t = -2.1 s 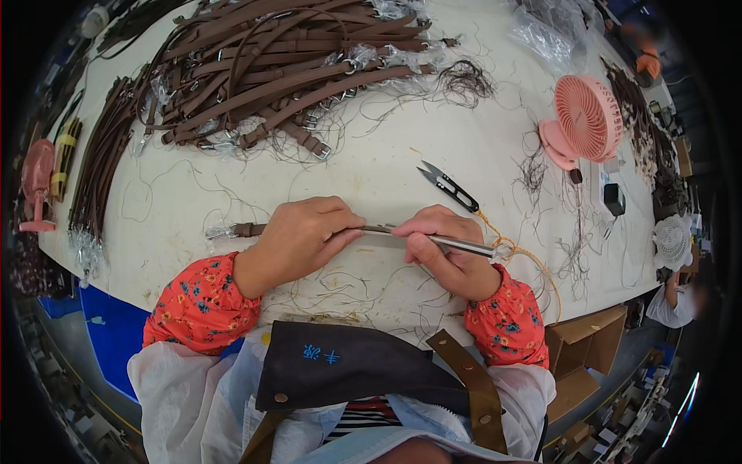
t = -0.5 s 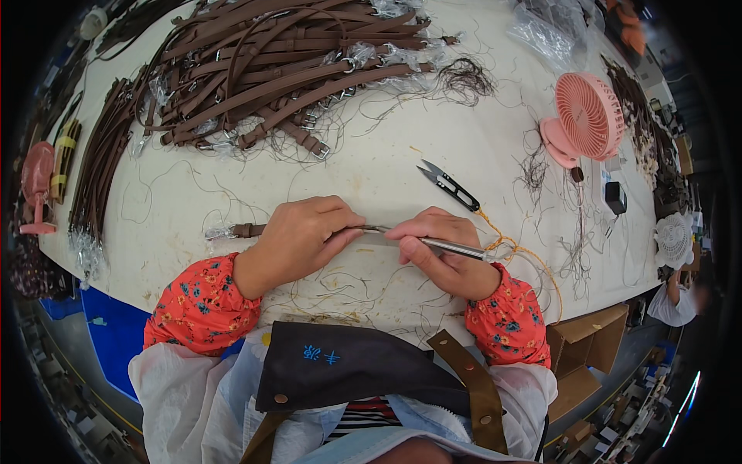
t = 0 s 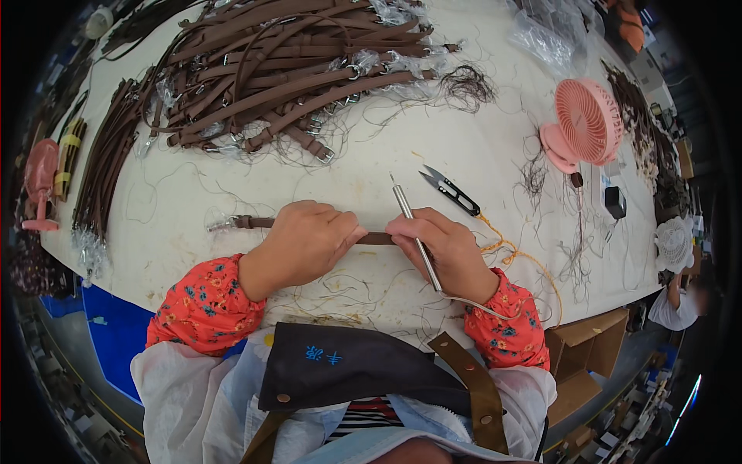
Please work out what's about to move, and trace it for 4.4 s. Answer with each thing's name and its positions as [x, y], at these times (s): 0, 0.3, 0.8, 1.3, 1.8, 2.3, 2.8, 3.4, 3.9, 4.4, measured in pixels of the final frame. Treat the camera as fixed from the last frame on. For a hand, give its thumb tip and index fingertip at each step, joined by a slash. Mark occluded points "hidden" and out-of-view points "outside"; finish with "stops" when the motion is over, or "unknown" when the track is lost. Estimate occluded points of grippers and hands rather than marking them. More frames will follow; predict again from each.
silver thread-burning pen: [416, 235] [429, 230] [428, 236] [422, 233] [424, 235] [427, 231] [459, 197] [487, 191] [418, 239] [414, 243]
black thread snips: [451, 191] [451, 191] [451, 191] [451, 191] [451, 191] [451, 191] [445, 186] [465, 177] [393, 244] [387, 244]
brown leather strap with clasp: [371, 238] [356, 231] [363, 227] [364, 223] [365, 236] stops
left hand: [356, 233]/[342, 231] [323, 186]/[327, 177] [351, 222]/[356, 219] [344, 225]/[350, 217] [360, 243]/[355, 246] [348, 245]/[361, 253] [361, 252]/[361, 253] [353, 253]/[362, 248] [356, 252]/[362, 250] [359, 251]/[363, 253]
right hand: [400, 240]/[395, 228] [410, 233]/[405, 221] [417, 246]/[404, 232] [402, 242]/[404, 227] [408, 241]/[407, 234] [405, 242]/[407, 230] [439, 199]/[444, 184] [474, 184]/[469, 163] [390, 258]/[395, 234] [389, 256]/[391, 237]

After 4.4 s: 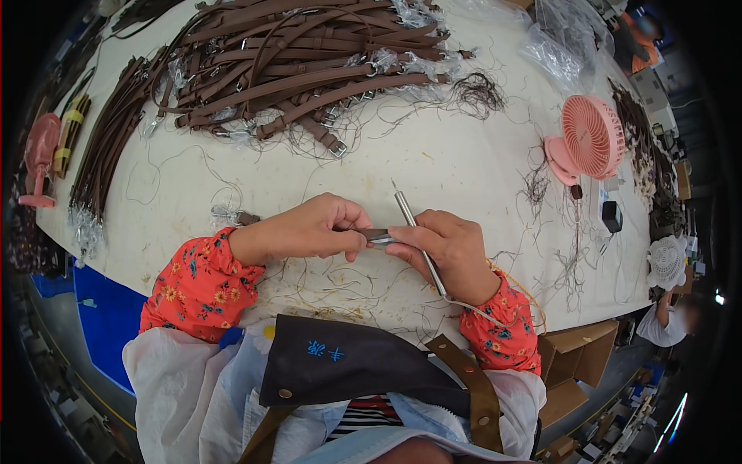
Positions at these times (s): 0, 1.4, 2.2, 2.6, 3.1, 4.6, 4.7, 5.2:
silver thread-burning pen: [420, 241] [420, 242] [422, 242] [421, 243] [419, 245] [418, 247] [418, 247] [465, 207]
black thread snips: [394, 240] [393, 242] [393, 242] [393, 243] [394, 244] [392, 245] [392, 245] [447, 193]
right hand: [395, 252]/[398, 234] [394, 253]/[401, 241] [397, 252]/[403, 241] [395, 253]/[400, 239] [397, 255]/[406, 246] [395, 257]/[404, 247] [396, 254]/[403, 244] [441, 202]/[446, 191]

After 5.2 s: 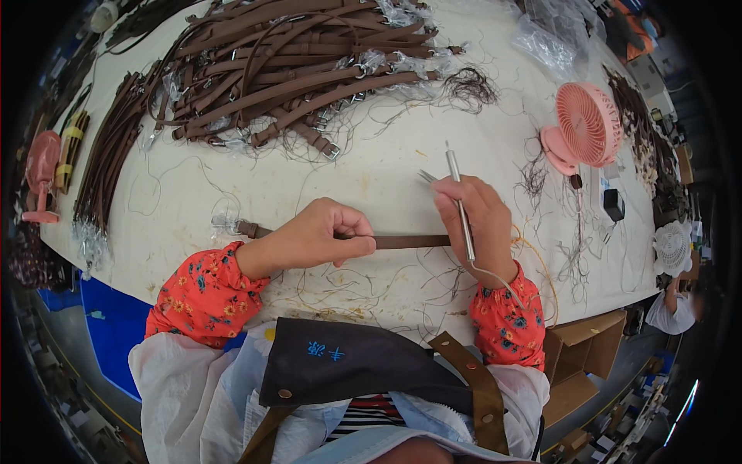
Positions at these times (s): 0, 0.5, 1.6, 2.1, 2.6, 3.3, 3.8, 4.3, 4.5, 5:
silver thread-burning pen: [460, 203] [439, 222] [448, 244] [448, 249] [447, 249] [429, 229] [484, 188] [463, 193] [465, 190] [454, 205]
brown leather strap with clasp: [376, 242] [368, 229] [369, 226] [369, 228] [369, 228] [362, 220] [357, 162] [297, 176] [134, 150] [231, 122]
left hand: [371, 247]/[366, 253] [345, 235]/[362, 226] [352, 230]/[358, 222] [351, 230]/[357, 223] [352, 231]/[357, 223] [355, 227]/[357, 216] [253, 168]/[252, 151] [196, 193]/[197, 187] [133, 161]/[149, 160] [238, 113]/[268, 112]
right hand: [436, 199]/[440, 187] [419, 222]/[416, 211] [413, 244]/[407, 236] [408, 251]/[404, 241] [409, 250]/[405, 240] [407, 242]/[404, 227] [448, 195]/[458, 177] [434, 193]/[439, 176] [446, 184]/[440, 175] [410, 217]/[420, 189]

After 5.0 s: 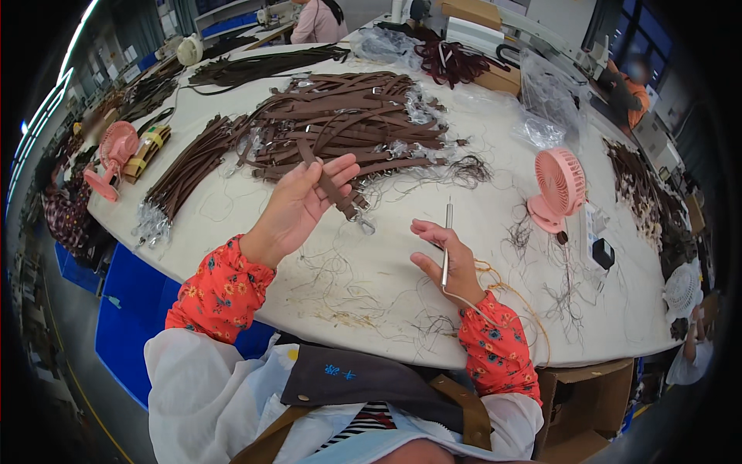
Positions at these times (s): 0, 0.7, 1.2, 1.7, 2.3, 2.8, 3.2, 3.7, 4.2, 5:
silver thread-burning pen: [446, 246] [448, 248] [498, 232] [479, 239] [464, 250] [469, 249] [468, 250] [467, 253] [467, 246] [496, 234]
black thread snips: [439, 239] [439, 239] [439, 239] [439, 239] [438, 239] [441, 236] [439, 236] [439, 239] [446, 231] [486, 219]
brown leather strap with clasp: [311, 162] [368, 189] [270, 93] [192, 76] [187, 168] hidden hidden hidden hidden hidden
brown leather strap with clasp: hidden hidden hidden hidden hidden hidden [252, 118] [264, 88] [283, 51] [339, 228]
left hand: [315, 159]/[332, 162] [390, 207]/[394, 210] [262, 116]/[282, 117] [177, 96]/[180, 89] [192, 180]/[191, 164] [230, 142]/[231, 138] [230, 140]/[232, 137] [223, 111]/[220, 111] [237, 57]/[242, 48] [258, 192]/[265, 183]
right hand: [414, 254]/[422, 233] [427, 242]/[430, 240] [485, 215]/[486, 209] [466, 234]/[466, 220] [455, 254]/[450, 241] [459, 248]/[455, 238] [456, 250]/[451, 241] [454, 250]/[450, 242] [455, 243]/[454, 233] [491, 233]/[490, 223]

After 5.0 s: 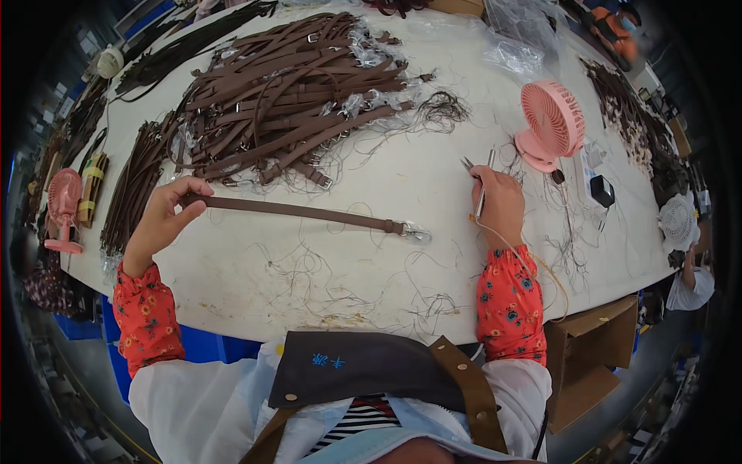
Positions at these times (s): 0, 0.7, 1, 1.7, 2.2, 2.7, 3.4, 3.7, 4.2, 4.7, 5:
silver thread-burning pen: [485, 183] [486, 183] [492, 181] [520, 179] [488, 185] [418, 226] [412, 235] [409, 240] [429, 218] [420, 222] [420, 224]
black thread snips: [473, 172] [474, 172] [479, 172] [503, 156] [480, 176] [491, 183] stops
brown leather strap with clasp: hidden hidden hidden hidden hidden [311, 235] [315, 233] [299, 252] stops
brown leather strap with clasp: hidden hidden hidden hidden hidden [298, 206] [319, 214] [315, 215] stops
loose thread scraps: [373, 299] [357, 302] [429, 301] [416, 127] [410, 141] stops
left hand: [202, 204]/[206, 191] [307, 294]/[289, 232] [412, 331]/[432, 264] [410, 119]/[419, 93] [305, 101]/[308, 84] [359, 271]/[362, 259] [301, 220]/[287, 217] [365, 278]/[368, 264] [360, 286]/[376, 274] stops
right hand: [479, 182]/[476, 172] [483, 188]/[479, 172] [489, 183]/[484, 168] [514, 174]/[515, 158] [480, 179]/[481, 168] [408, 240]/[401, 222] [397, 254]/[393, 234] [399, 263]/[384, 236] [406, 220]/[391, 216] [395, 225]/[383, 224] [394, 226]/[383, 224]

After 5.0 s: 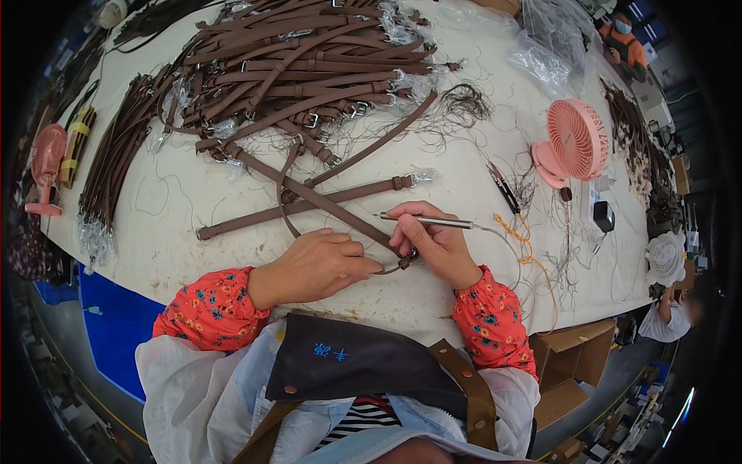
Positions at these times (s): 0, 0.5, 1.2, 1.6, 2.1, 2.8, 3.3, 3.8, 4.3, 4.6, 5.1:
silver thread-burning pen: [429, 220] [429, 218] [438, 242] [420, 246] [426, 211] [432, 214] [394, 220] [401, 214] [392, 213] [395, 207] [414, 208]
brown leather strap with clasp: [307, 204] [307, 204] [307, 204] [307, 204] [314, 221] [364, 220] [332, 223] [313, 199] [309, 196] [298, 186] [282, 203]
brown leather strap with clasp: [298, 235] [297, 234] [307, 218] [297, 228] [279, 242] [284, 217] [330, 220] [310, 207] [305, 208] [297, 202] [287, 213]
brown leather strap with clasp: [313, 197] [312, 197] [314, 198] [314, 198] [286, 210] [278, 201] [319, 211] [296, 191] [293, 188] [286, 181] [287, 192]
left hand: [358, 279]/[375, 269] [357, 278]/[374, 268] [292, 202]/[290, 183] [287, 230]/[299, 188] [335, 258]/[343, 244] [333, 227]/[347, 215] [353, 233]/[361, 217] [221, 188]/[230, 173] [219, 200]/[228, 184] [206, 194]/[211, 176] [242, 205]/[247, 190]
right hand: [403, 220]/[389, 215] [406, 217]/[391, 212] [406, 251]/[419, 244] [398, 258]/[408, 247] [412, 213]/[415, 203] [411, 212]/[412, 201] [374, 244]/[385, 219] [384, 233]/[393, 212] [375, 228]/[385, 209] [382, 223]/[388, 202] [394, 215]/[400, 205]

